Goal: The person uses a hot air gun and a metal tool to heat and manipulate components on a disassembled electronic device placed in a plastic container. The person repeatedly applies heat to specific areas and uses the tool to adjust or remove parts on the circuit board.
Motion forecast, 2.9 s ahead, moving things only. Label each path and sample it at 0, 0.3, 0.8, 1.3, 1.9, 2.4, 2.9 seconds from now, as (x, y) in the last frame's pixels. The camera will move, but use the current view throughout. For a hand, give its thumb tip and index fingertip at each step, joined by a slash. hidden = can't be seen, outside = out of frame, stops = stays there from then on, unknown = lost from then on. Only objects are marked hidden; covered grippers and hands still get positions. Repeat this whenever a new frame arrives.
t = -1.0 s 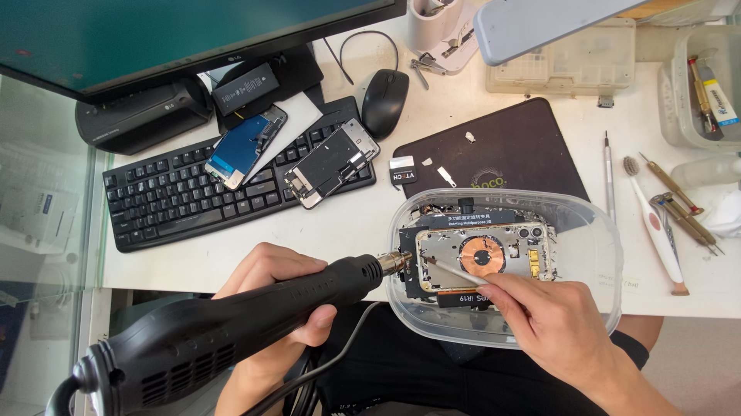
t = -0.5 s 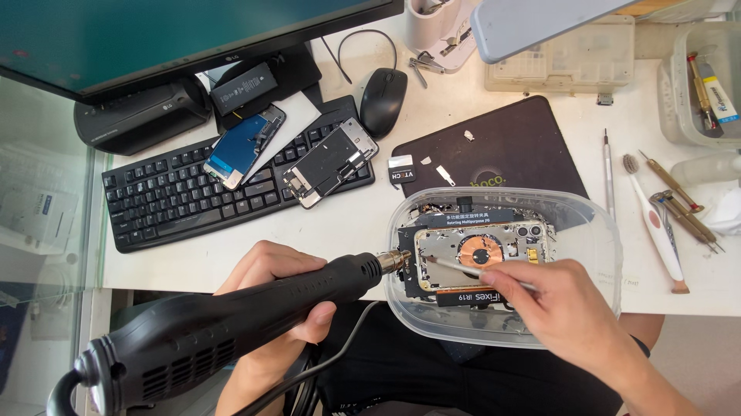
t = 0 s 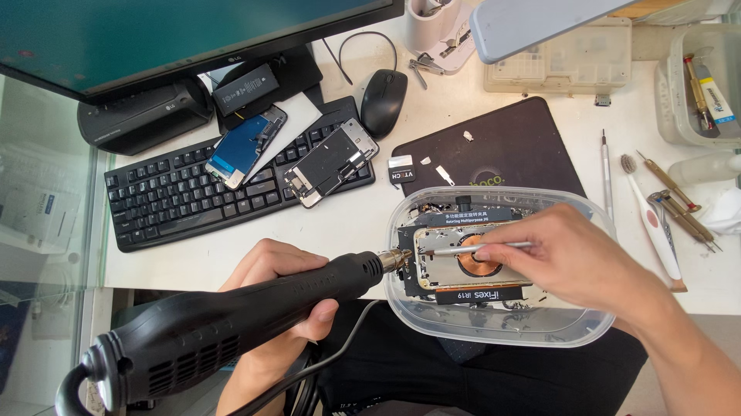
silver metal scraper knife: (477, 248) (470, 232) (479, 247) (482, 252) (485, 265) (484, 253) (480, 265)
right hand: (481, 252)/(473, 240) (466, 233)/(481, 231) (476, 247)/(490, 260) (478, 250)/(484, 260) (484, 258)/(485, 264) (485, 247)/(488, 258) (478, 262)/(477, 260)

